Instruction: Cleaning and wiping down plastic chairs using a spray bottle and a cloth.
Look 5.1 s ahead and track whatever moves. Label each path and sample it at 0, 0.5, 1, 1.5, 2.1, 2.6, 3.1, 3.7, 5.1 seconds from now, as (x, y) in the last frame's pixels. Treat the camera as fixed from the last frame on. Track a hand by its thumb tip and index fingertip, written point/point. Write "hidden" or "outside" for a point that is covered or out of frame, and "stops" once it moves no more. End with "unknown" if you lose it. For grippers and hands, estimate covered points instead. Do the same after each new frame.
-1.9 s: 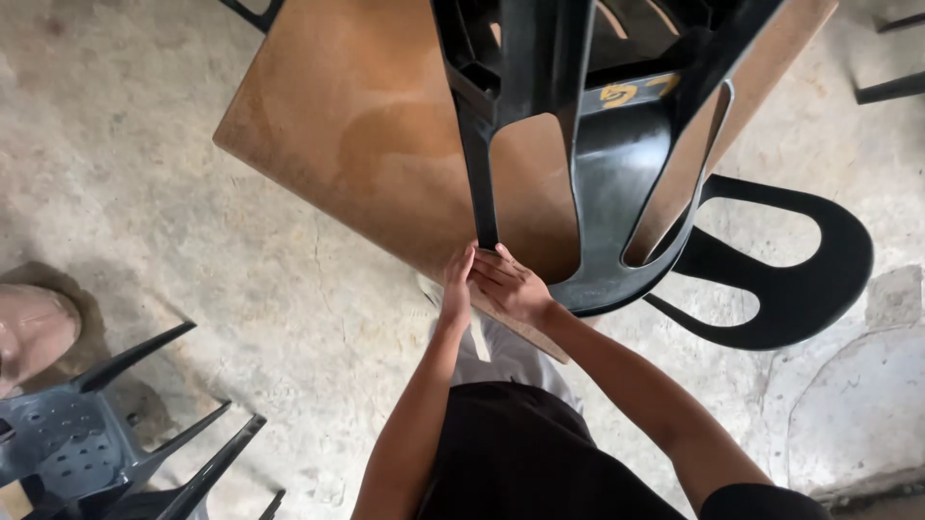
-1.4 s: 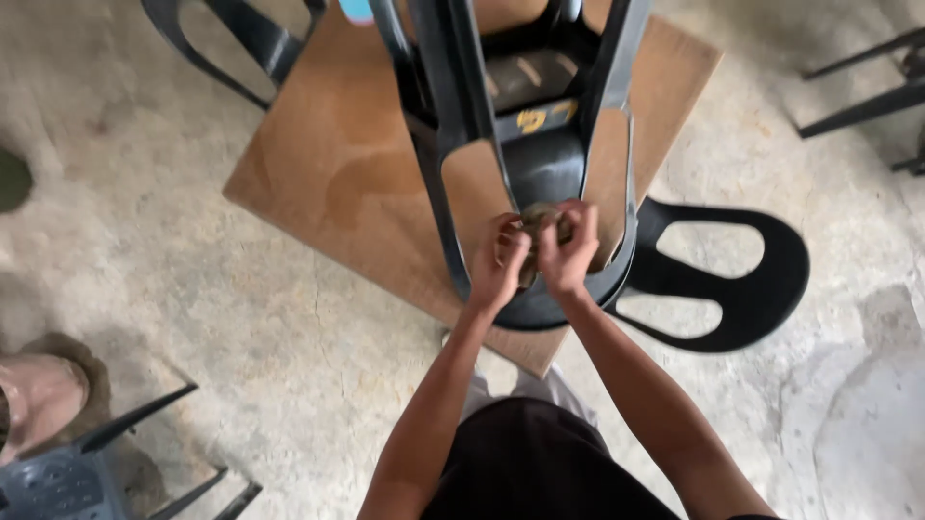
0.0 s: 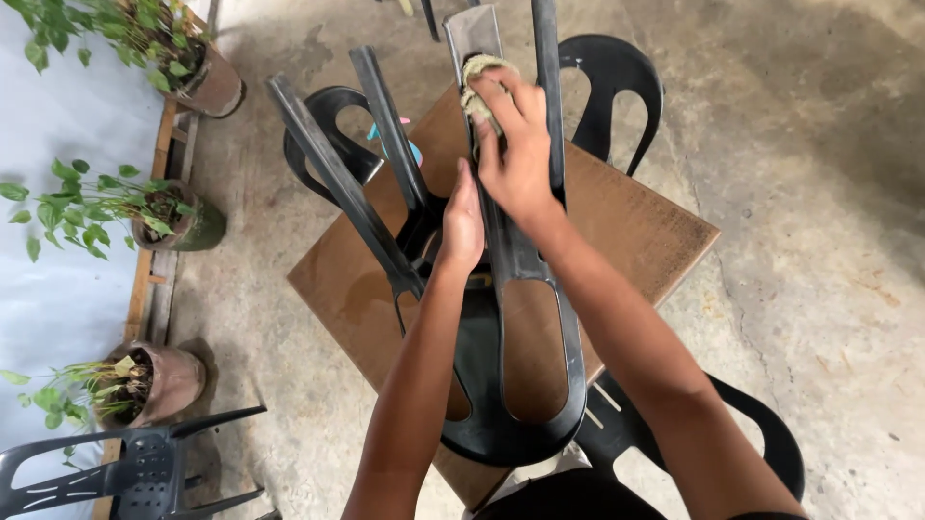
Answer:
black plastic chair with yellow marking: (474, 267) (480, 268) (479, 265) (473, 259) (473, 259) (469, 278) (478, 278) (481, 276) (520, 246)
olive green cloth: (486, 84) (502, 255) (505, 279) (546, 260) (529, 286) (562, 256) (566, 218) (546, 281) (518, 343)
left hand: (465, 169)/(482, 152) (478, 188)/(482, 161) (483, 192)/(484, 168) (492, 198)/(486, 175) (503, 206)/(501, 195) (519, 232)/(511, 231) (521, 222)/(509, 217) (513, 236)/(511, 236) (440, 348)/(466, 363)
right hand: (481, 129)/(473, 91) (503, 275)/(499, 251) (509, 290)/(505, 266) (542, 284)/(520, 258) (536, 291)/(529, 266) (580, 230)/(585, 215) (583, 191)/(591, 179) (569, 255)/(579, 234) (473, 349)/(455, 317)

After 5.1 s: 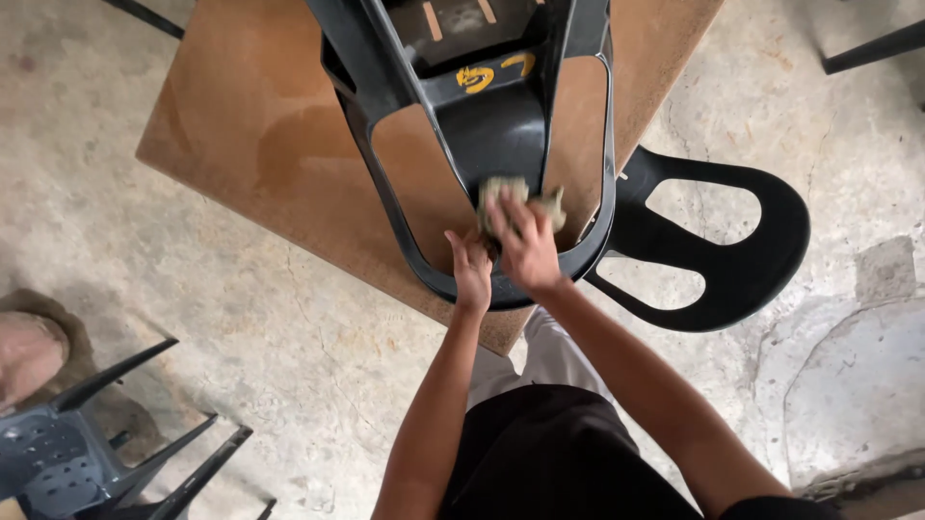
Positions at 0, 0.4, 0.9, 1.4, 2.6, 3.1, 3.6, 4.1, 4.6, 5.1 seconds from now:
black plastic chair with yellow marking: (488, 79) (472, 82) (489, 63) (499, 71) (224, 331) (223, 368) (261, 390) (221, 364) (217, 338) (252, 275)
olive green cloth: (513, 205) (524, 247) (579, 155) (599, 133) stops
left hand: (447, 239)/(484, 248) (471, 234)/(484, 260) (547, 229)/(541, 255) (571, 257)/(563, 282) (321, 448)/(349, 447) (253, 431)/(279, 442) (206, 454)/(199, 436) (136, 386)/(135, 376) (128, 390)/(126, 387) (253, 347)/(245, 340)
right hand: (511, 233)/(490, 202) (551, 256)/(522, 238) (600, 200)/(602, 168) (583, 241)/(597, 238) (308, 442)/(352, 415) (248, 421)/(285, 402) (219, 393)/(253, 366) (79, 388)/(86, 356) (83, 399)/(97, 348) (177, 380)/(140, 343)

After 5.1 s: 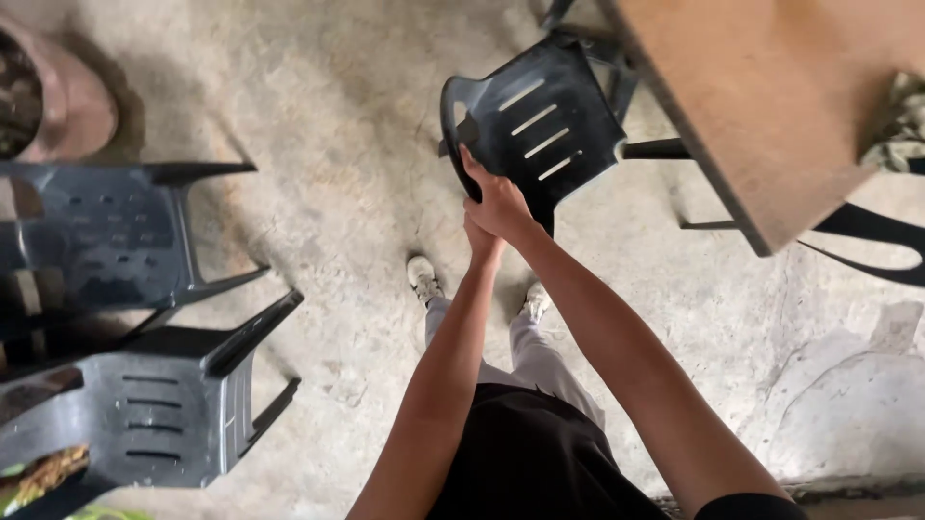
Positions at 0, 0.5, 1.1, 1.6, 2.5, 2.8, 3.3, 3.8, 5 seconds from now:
black plastic chair with yellow marking: (523, 133) (544, 142) (612, 96) stops
black plastic chair: (853, 238) (853, 238) (853, 238) (853, 238) (823, 217) (892, 217) outside outside outside
left hand: (513, 206)/(488, 197) (530, 209)/(517, 205) (889, 239)/(895, 214) outside (893, 266)/(867, 277) outside outside outside (918, 93)/(892, 93)
right hand: (469, 200)/(462, 139) (537, 224)/(535, 206) (917, 249)/(908, 232) outside outside outside outside outside (923, 106)/(918, 107)

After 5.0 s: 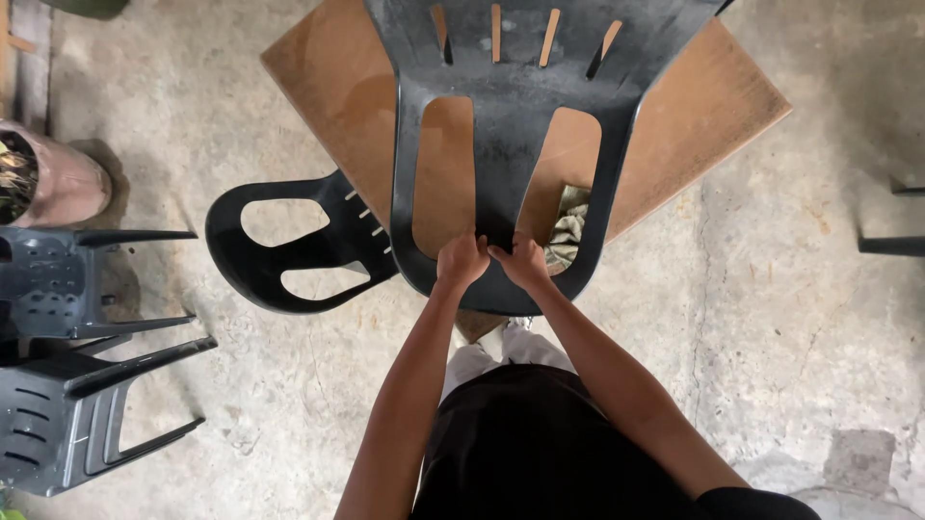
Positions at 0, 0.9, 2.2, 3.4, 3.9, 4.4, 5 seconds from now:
black plastic chair: (509, 90) outside stops
blue and pink spray bottle: outside outside outside outside (406, 59) (327, 227) (340, 329)
left hand: (482, 240)/(474, 239) (378, 139)/(381, 119) (221, 35)/outside outside outside (351, 122)/(372, 162) (368, 291)/(375, 318)
right hand: (489, 250)/(506, 249) (389, 147)/(392, 124) (234, 51)/(268, 20) outside (380, 21)/(402, 25) (289, 192)/(311, 205) (296, 330)/(314, 336)

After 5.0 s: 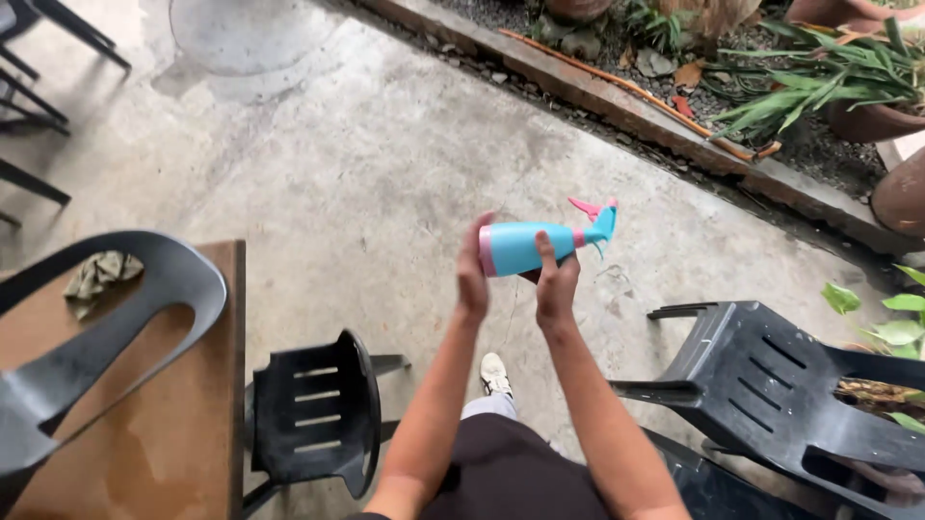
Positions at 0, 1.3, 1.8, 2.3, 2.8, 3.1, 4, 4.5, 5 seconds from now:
black plastic chair: (58, 383) (58, 383) (58, 383) (58, 383) (58, 383) (58, 383) (58, 383) (130, 201) (146, 180)
blue and pink spray bottle: (535, 246) outside (204, 69) (196, 69) (298, 117) (358, 110) (317, 67) (143, 62) (162, 129)
left hand: (462, 226)/(481, 207) outside (155, 36)/(164, 73) (157, 36)/(147, 63) (263, 105)/(272, 122) (315, 111)/(331, 124) (273, 37)/(272, 70) (133, 82)/(131, 92) (228, 182)/(228, 187)
right hand: (546, 225)/(542, 223) outside (272, 103)/(227, 105) (256, 99)/(207, 92) (344, 116)/(302, 133) (379, 103)/(352, 122) (334, 55)/(330, 64) (140, 50)/(103, 46) (154, 118)/(126, 117)

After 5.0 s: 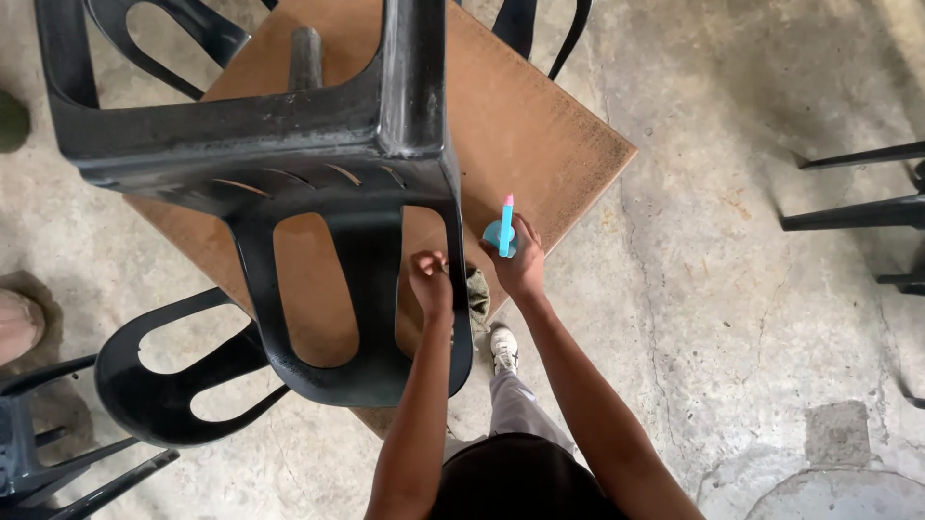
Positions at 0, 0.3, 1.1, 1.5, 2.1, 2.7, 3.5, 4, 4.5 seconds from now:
black plastic chair: (332, 202) (332, 202) (332, 202) (332, 202) (332, 202) (332, 202) (332, 202) (342, 289) (328, 296)
olive green cloth: (471, 296) (450, 309) (312, 510) (325, 492) (318, 416) (327, 359) (310, 375) (250, 369) (325, 397)
blue and pink spray bottle: (502, 235) (521, 248) (521, 248) (521, 248) (521, 248) (521, 248) (521, 248) (521, 248) hidden
left hand: (428, 257)/(424, 253) (451, 290)/(435, 286) (346, 433)/(336, 415) (349, 452)/(344, 420) (338, 383)/(339, 359) (313, 331)/(332, 318) (279, 355)/(263, 329) (191, 329)/(233, 311) (245, 334)/(187, 309)
right hand: (481, 246)/(503, 218) (468, 275)/(511, 244) (358, 458)/(359, 430) (359, 450)/(377, 434) (364, 432)/(335, 396) (320, 376)/(309, 342) (312, 406)/(304, 377) (249, 377)/(254, 339) (340, 424)/(318, 399)

